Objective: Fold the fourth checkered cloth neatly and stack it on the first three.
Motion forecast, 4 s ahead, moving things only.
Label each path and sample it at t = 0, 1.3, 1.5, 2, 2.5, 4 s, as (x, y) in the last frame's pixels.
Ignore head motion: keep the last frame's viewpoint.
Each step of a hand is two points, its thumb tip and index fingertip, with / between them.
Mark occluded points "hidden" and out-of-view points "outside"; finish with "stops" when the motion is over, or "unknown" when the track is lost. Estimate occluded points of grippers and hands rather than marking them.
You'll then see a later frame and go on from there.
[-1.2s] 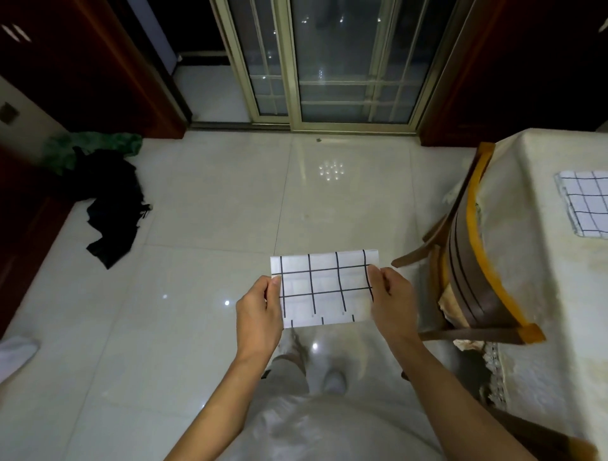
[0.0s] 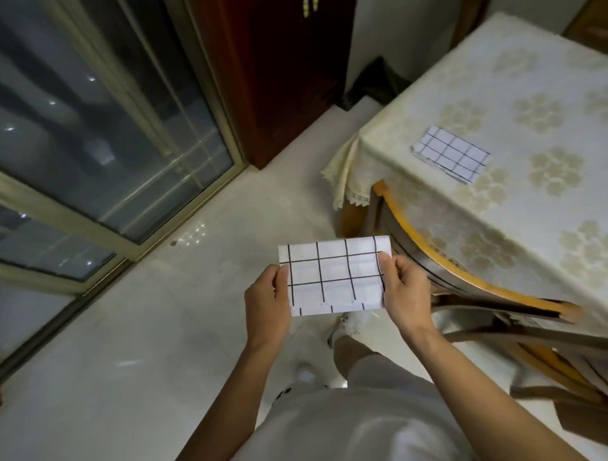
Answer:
folded white checkered cloth: (335, 276) (467, 156) (463, 151) (460, 153) (459, 151) (461, 147)
left hand: (281, 270)/(288, 288) (431, 133)/(434, 139) (431, 131)/(432, 134) (432, 134)/(429, 137) (430, 127)/(431, 130) (433, 165)/(435, 143)
right hand: (384, 255)/(386, 283) (511, 166)/(496, 184) (499, 163)/(491, 172) (492, 167)/(484, 173) (488, 165)/(487, 170) (453, 173)/(470, 165)

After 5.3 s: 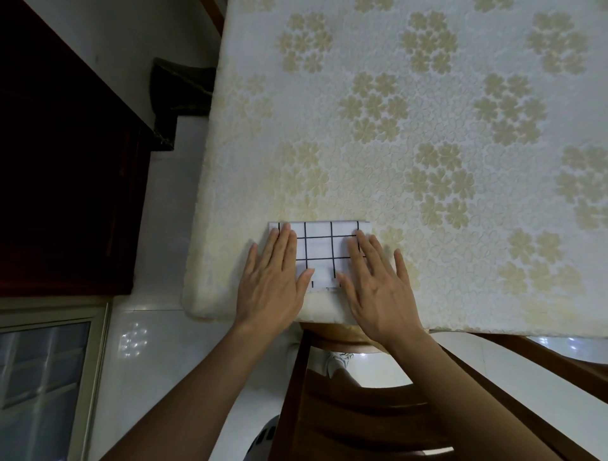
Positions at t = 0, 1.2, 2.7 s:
left hand: (309, 268)/(288, 231) (298, 319)/(281, 278) (294, 277)/(288, 243)
right hand: (344, 274)/(354, 240) (343, 317)/(356, 279) (337, 284)/(351, 251)

